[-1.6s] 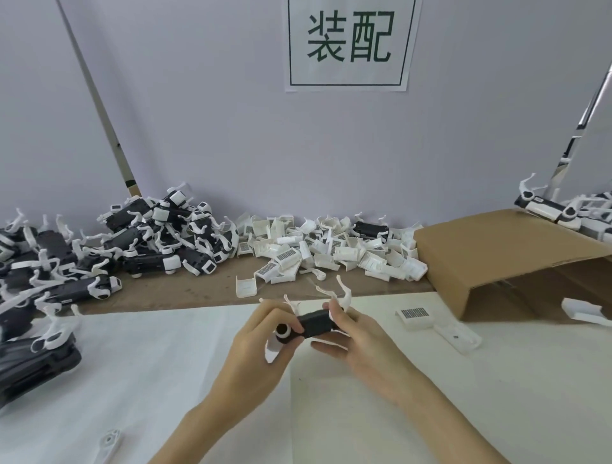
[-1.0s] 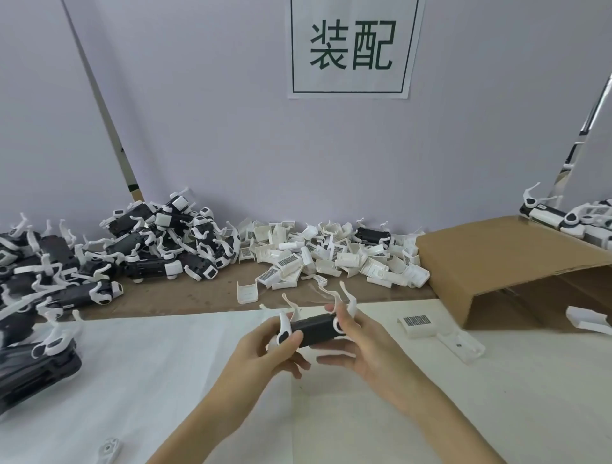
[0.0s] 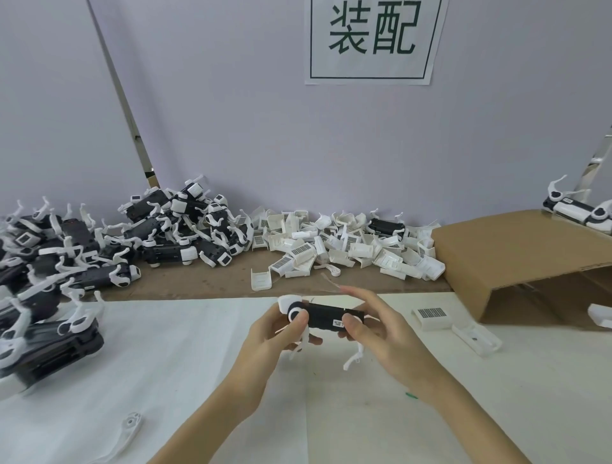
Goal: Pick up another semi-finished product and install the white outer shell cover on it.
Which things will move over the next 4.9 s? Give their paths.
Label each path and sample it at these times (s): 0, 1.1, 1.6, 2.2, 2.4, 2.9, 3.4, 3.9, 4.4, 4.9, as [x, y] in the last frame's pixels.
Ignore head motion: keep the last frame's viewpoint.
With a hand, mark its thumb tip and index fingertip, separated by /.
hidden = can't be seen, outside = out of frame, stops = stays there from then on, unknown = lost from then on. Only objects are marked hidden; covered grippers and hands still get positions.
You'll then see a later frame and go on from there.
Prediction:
black and white robot dog toy: [323, 317] [332, 324] [326, 317] [335, 324] [328, 328] [333, 329] [326, 322] [325, 312] [313, 325] [308, 319]
left hand: [306, 312]/[314, 307] [304, 340]/[323, 305] [309, 320]/[296, 310] [330, 332]/[313, 301] [328, 329]/[314, 305] [359, 352]/[321, 306] [321, 318]/[313, 323] [293, 306]/[312, 313] [318, 356]/[301, 297] [295, 299]/[291, 299]
right hand: [345, 317]/[339, 292] [351, 311]/[338, 328] [349, 311]/[341, 306] [358, 307]/[352, 343] [343, 316]/[352, 357] [340, 315]/[318, 332] [353, 310]/[361, 323] [349, 306]/[333, 332] [334, 352]/[334, 301] [332, 328]/[326, 308]

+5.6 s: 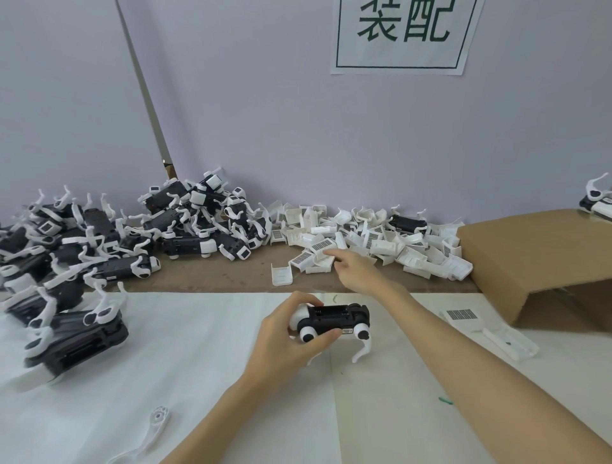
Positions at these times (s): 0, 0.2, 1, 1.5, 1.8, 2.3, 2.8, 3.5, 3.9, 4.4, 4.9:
black and white robot dog toy: [332, 320] [331, 319] [350, 333] [357, 341] [343, 334] [349, 334] [369, 348] [358, 326] [366, 331] [350, 329] [373, 324]
white shell cover with grille: [323, 248] [328, 251] [408, 310] [425, 300] [359, 326] [358, 331] [377, 349] [372, 333] [375, 324] [358, 323] [362, 321]
left hand: [337, 331]/[319, 305] [334, 329]/[316, 306] [350, 347]/[337, 314] [361, 357]/[343, 310] [356, 351]/[329, 298] [348, 339]/[331, 310] [368, 360]/[362, 311] [355, 323]/[341, 283] [369, 345]/[359, 297] [350, 329]/[347, 311] [371, 332]/[359, 290]
right hand: [339, 264]/[322, 253] [345, 278]/[331, 270] [391, 296]/[396, 283] [387, 293]/[400, 271] [357, 323]/[335, 288] [346, 335]/[348, 325] [369, 343]/[366, 342] [370, 325]/[368, 315] [384, 298]/[366, 319] [351, 344]/[350, 312] [362, 336]/[362, 310]

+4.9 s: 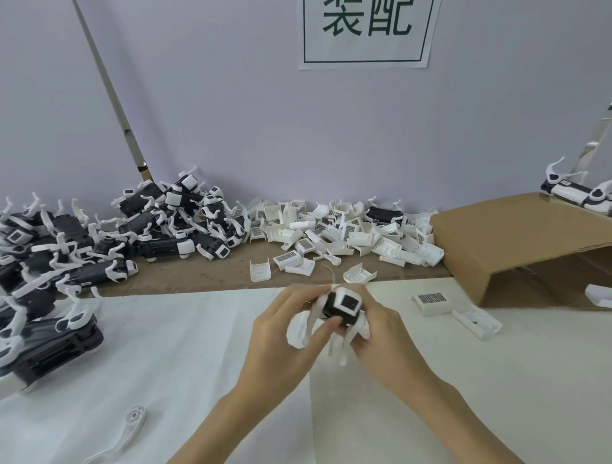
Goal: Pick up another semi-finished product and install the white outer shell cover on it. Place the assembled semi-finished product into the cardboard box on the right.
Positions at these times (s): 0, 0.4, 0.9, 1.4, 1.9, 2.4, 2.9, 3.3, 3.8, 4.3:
black and white robot dog toy: [340, 311] [333, 316] [325, 306] [323, 308] [328, 313] hidden hidden hidden hidden hidden
black and white robot dog toy: [210, 245] [210, 245] [210, 245] [210, 245] [210, 245] [210, 245] [210, 245] [219, 243] [250, 255] [321, 294]
left hand: [337, 319]/[325, 279] [335, 309]/[327, 298] [324, 331]/[307, 286] [314, 317]/[316, 291] [290, 289]/[283, 274] [291, 313]/[293, 315] [236, 252]/[235, 232] [233, 261]/[225, 251] [259, 277]/[245, 287] [301, 297]/[276, 316]
right hand: [333, 324]/[331, 298] [350, 330]/[327, 286] [329, 332]/[333, 283] [344, 310]/[335, 279] [350, 297]/[338, 305] [429, 192]/[398, 208] [342, 248]/[323, 254] [340, 245]/[321, 251] [344, 267]/[325, 269] [327, 320]/[328, 296]

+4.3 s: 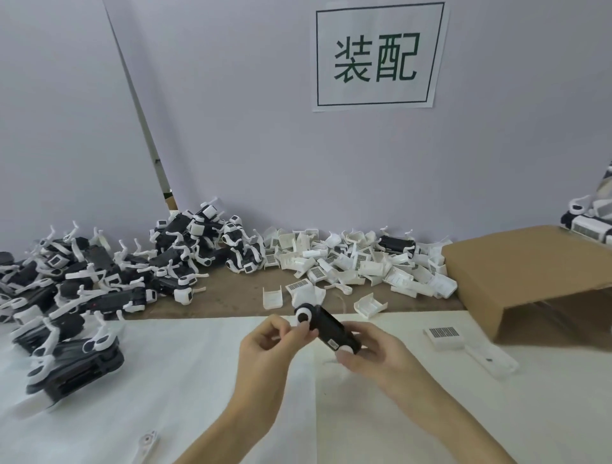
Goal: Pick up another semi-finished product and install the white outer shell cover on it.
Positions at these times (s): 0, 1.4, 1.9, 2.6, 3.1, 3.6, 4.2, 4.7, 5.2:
black and white robot dog toy: [326, 326] [335, 328] [333, 330] [334, 341] [337, 328] [331, 330] [325, 343] [292, 327] [294, 327]
white shell cover with grille: [300, 289] [300, 289] [300, 289] [300, 289] [300, 289] [300, 289] [300, 289] [300, 289] [324, 281]
left hand: [309, 329]/[283, 346] [328, 352]/[317, 305] [328, 342]/[303, 293] [331, 353]/[316, 331] [336, 346]/[321, 330] [325, 322]/[321, 329] [333, 375]/[316, 322] [295, 316]/[281, 316] [292, 322]/[285, 323]
right hand: [333, 352]/[336, 327] [376, 312]/[359, 305] [366, 319]/[352, 314] [379, 311]/[357, 341] [360, 332]/[345, 333] [356, 336]/[337, 332] [343, 373]/[348, 317] [331, 290]/[322, 300] [329, 277]/[332, 280]

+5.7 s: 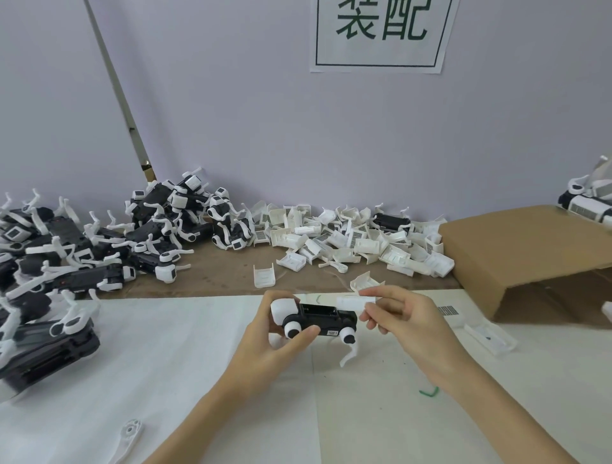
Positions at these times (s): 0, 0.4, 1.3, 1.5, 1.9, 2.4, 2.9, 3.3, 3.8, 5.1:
black and white robot dog toy: [318, 320] [318, 323] [328, 336] [333, 332] [330, 340] [334, 340] [330, 332] [334, 323] [342, 331] [355, 287]
white shell cover with grille: [356, 304] [331, 315] [336, 333] [338, 337] [335, 347] [339, 344] [330, 325] [336, 318] hidden hidden
left hand: [314, 326]/[298, 301] [318, 333]/[305, 301] [319, 349]/[316, 306] [334, 364]/[314, 289] [328, 349]/[324, 308] [332, 335]/[327, 302] [331, 342]/[324, 317] [343, 335]/[318, 284] [358, 344]/[350, 304] [283, 308]/[286, 285]
right hand: [369, 307]/[360, 295] [349, 323]/[336, 307] [344, 331]/[335, 322] [344, 349]/[346, 316] [333, 352]/[334, 327] [340, 335]/[334, 318] [349, 334]/[333, 312] [341, 337]/[337, 302] [352, 343]/[342, 313] [382, 269]/[364, 291]

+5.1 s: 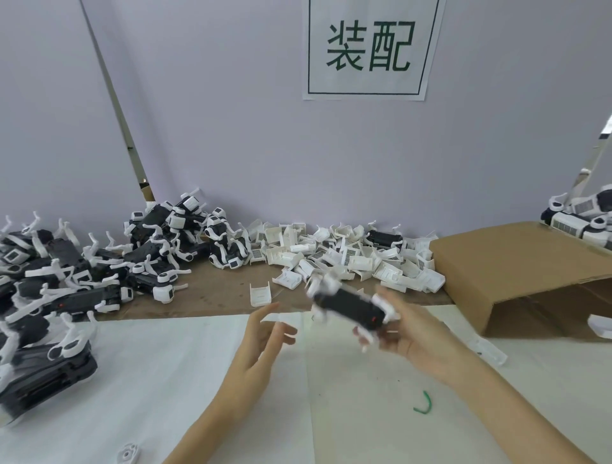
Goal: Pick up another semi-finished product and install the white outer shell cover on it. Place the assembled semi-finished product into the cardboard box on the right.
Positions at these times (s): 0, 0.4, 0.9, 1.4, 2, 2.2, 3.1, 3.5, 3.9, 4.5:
black and white robot dog toy: [151, 286] [151, 286] [160, 269] [242, 286] [316, 330] [315, 331] [332, 335] [325, 326] [333, 324] [329, 330]
black and white robot dog toy: hidden hidden hidden [185, 302] [208, 314] stops
black and white robot dog toy: hidden hidden hidden [255, 274] [333, 299] [322, 298] stops
left hand: [278, 327]/[281, 304] [290, 335]/[293, 331] [178, 289]/[173, 268] [258, 304]/[236, 295] [323, 348]/[299, 331] [322, 344]/[298, 328] [316, 329]/[310, 321] [304, 352]/[311, 311] [303, 314]/[311, 312] [334, 341]/[317, 310]
right hand: [373, 287]/[357, 309] [421, 236]/[392, 239] [352, 261]/[334, 264] [364, 279]/[348, 282] [358, 316]/[363, 287] [359, 320]/[340, 303] [358, 320]/[346, 321] [371, 318]/[348, 306] [364, 322]/[352, 296] [330, 354]/[325, 316]

